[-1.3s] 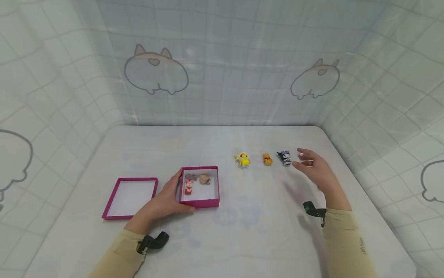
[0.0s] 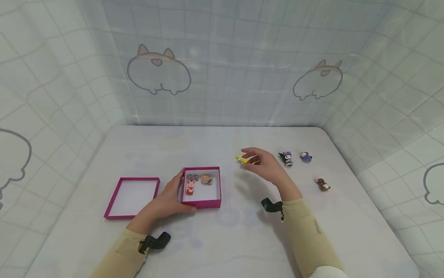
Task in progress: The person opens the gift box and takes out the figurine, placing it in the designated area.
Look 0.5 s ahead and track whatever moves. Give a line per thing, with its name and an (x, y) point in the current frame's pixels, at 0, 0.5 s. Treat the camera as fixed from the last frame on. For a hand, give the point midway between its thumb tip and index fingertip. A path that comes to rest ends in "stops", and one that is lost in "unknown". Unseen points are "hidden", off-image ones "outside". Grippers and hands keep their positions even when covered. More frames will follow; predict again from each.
right hand: (236, 159) (220, 169)

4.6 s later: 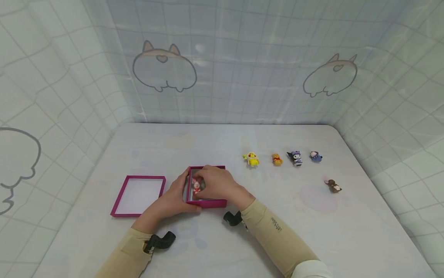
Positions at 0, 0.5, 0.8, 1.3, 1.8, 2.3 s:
pink Piglet figurine: (196, 186) (200, 180) (202, 177) (213, 176) (231, 173) (245, 176)
right hand: (188, 188) (191, 184) (192, 180) (202, 177) (220, 174) (235, 178)

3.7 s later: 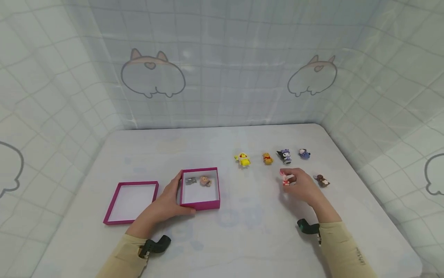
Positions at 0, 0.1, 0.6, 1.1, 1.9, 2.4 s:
pink Piglet figurine: (285, 179) (288, 179) (297, 179) (298, 181) (299, 180) hidden
right hand: (276, 180) (279, 180) (288, 181) (290, 182) (291, 179) (281, 169)

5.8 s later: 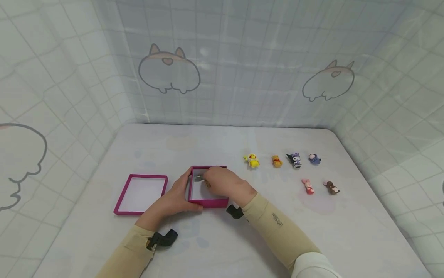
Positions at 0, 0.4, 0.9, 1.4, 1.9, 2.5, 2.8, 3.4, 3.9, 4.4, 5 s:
tan round-headed figurine: hidden (207, 184) (207, 182) (207, 179) (206, 177) (219, 169) (229, 171) (249, 174) (268, 177) (279, 176) (285, 177)
right hand: (202, 187) (201, 189) (198, 189) (197, 183) (197, 180) (211, 172) (221, 174) (241, 177) (261, 180) (272, 178) (278, 179)

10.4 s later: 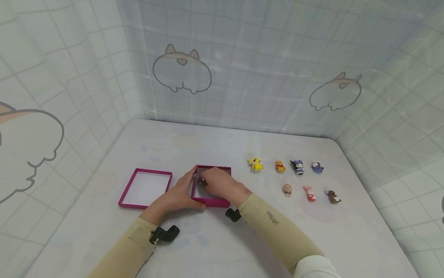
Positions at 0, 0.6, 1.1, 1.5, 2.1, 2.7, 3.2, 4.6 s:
small gray figurine: (202, 181) (204, 183) (207, 177) (208, 176) (217, 173) (232, 173) (250, 175) (259, 183)
right hand: (196, 185) (197, 189) (196, 181) (199, 178) (206, 177) (222, 176) (241, 178) (253, 185)

